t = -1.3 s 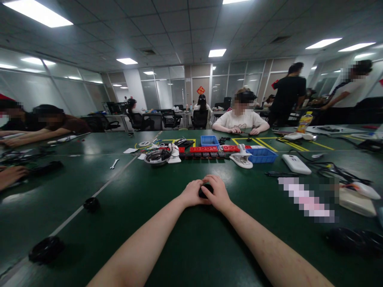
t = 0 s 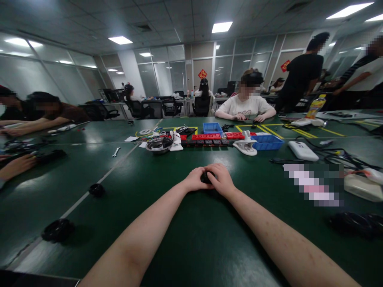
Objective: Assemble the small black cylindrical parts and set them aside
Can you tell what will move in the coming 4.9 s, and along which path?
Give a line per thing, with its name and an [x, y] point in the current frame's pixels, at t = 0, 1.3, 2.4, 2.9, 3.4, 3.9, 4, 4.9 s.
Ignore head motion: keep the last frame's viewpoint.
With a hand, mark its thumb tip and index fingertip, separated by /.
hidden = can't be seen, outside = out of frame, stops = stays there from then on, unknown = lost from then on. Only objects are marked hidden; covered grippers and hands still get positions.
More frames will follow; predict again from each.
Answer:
right hand: [209, 174]/[203, 170] [213, 175]/[206, 176] [206, 171]/[211, 169] [210, 174]/[203, 174] [206, 172]/[205, 166] [206, 173]/[208, 167] [206, 172]/[210, 170] [211, 175]/[207, 180]

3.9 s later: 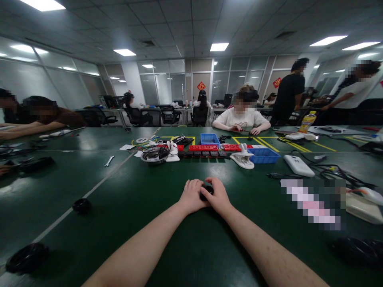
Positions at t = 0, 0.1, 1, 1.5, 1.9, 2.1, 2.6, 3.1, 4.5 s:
right hand: [202, 188]/[205, 182] [202, 187]/[206, 184] [207, 191]/[203, 197] [204, 187]/[205, 181] [203, 187]/[206, 181] [202, 187]/[207, 185] [206, 189]/[201, 188] [207, 192]/[204, 199] [203, 190]/[205, 188]

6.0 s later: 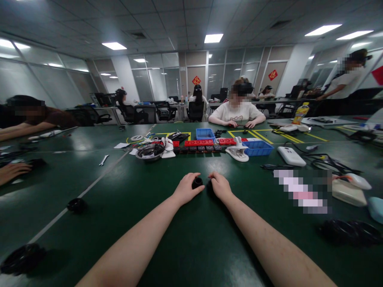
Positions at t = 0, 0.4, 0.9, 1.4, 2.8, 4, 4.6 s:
black cylindrical base part: [197, 183] [197, 183] [196, 183] [195, 182] [46, 268] [39, 260] [39, 260]
black cylindrical ring part: [210, 185] [210, 185] [209, 186] [211, 186] [210, 186] [210, 187] [218, 184]
left hand: [203, 186]/[202, 175] [203, 187]/[202, 175] [203, 186]/[201, 174] [201, 183]/[201, 174] [45, 271]/[48, 260] [192, 226]/[195, 203] [218, 192]/[220, 183]
right hand: [209, 175]/[209, 177] [208, 177]/[209, 179] [208, 176]/[210, 178] [210, 174]/[211, 174] [208, 179]/[210, 179] [211, 174]/[212, 174] [218, 167]/[219, 165]

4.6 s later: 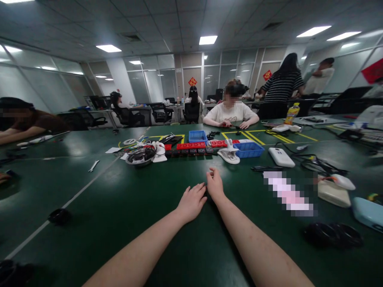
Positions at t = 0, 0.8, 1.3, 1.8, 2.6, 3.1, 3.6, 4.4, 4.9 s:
black cylindrical ring part: [207, 188] [69, 282] outside [16, 274] [4, 277] [3, 277] [3, 281] [13, 273] [13, 273]
left hand: [205, 197]/[208, 187] [79, 286]/[72, 264] outside [23, 275]/[21, 256] [10, 270]/[3, 260] [8, 272]/[1, 261] [9, 275]/[5, 260] [172, 275]/[176, 230] [222, 250]/[216, 213]
right hand: [207, 171]/[208, 168] [202, 175]/[203, 175] [201, 178]/[202, 178] [199, 180]/[201, 181] [197, 183]/[199, 185] [197, 183]/[199, 185] [196, 183]/[198, 186] [254, 152]/[250, 141] [323, 256]/[319, 218]

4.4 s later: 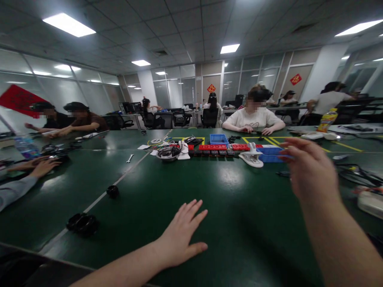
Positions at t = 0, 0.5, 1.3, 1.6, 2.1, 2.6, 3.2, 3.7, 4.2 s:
black cylindrical two-piece assembly: [358, 245] [358, 245] [256, 230] [214, 197] [212, 182] [212, 186] [210, 187] [207, 187] [213, 188]
left hand: [205, 247]/[208, 213] [250, 239]/[242, 208] [235, 211]/[235, 194] [207, 180]/[212, 177] [210, 189]/[211, 175] [210, 191]/[209, 185] [212, 195]/[212, 184] [211, 198]/[213, 190] [219, 201]/[211, 179]
right hand: [287, 148]/[282, 140] [366, 259]/[362, 224] [252, 240]/[242, 219] [212, 201]/[208, 191] [213, 184]/[210, 170] [208, 188]/[209, 178] [213, 188]/[207, 182] [208, 185]/[207, 190] [209, 183]/[213, 179]

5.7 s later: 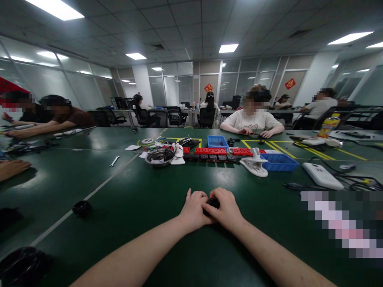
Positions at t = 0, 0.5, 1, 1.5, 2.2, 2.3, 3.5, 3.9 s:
black cylindrical two-piece assembly: [211, 206] [205, 210] [211, 209] [211, 208] [204, 211] [207, 213] [204, 210] [212, 209]
left hand: [217, 221]/[212, 204] [212, 225]/[212, 210] [219, 231]/[212, 200] [217, 222]/[211, 203] [210, 225]/[213, 209] [212, 229]/[215, 205] [209, 221]/[212, 210] [221, 229]/[214, 200]
right hand: [204, 204]/[211, 201] [211, 212]/[206, 219] [206, 202]/[209, 196] [204, 206]/[207, 203] [211, 213]/[206, 219] [208, 211]/[204, 209] [211, 214]/[204, 215] [207, 202]/[209, 195]

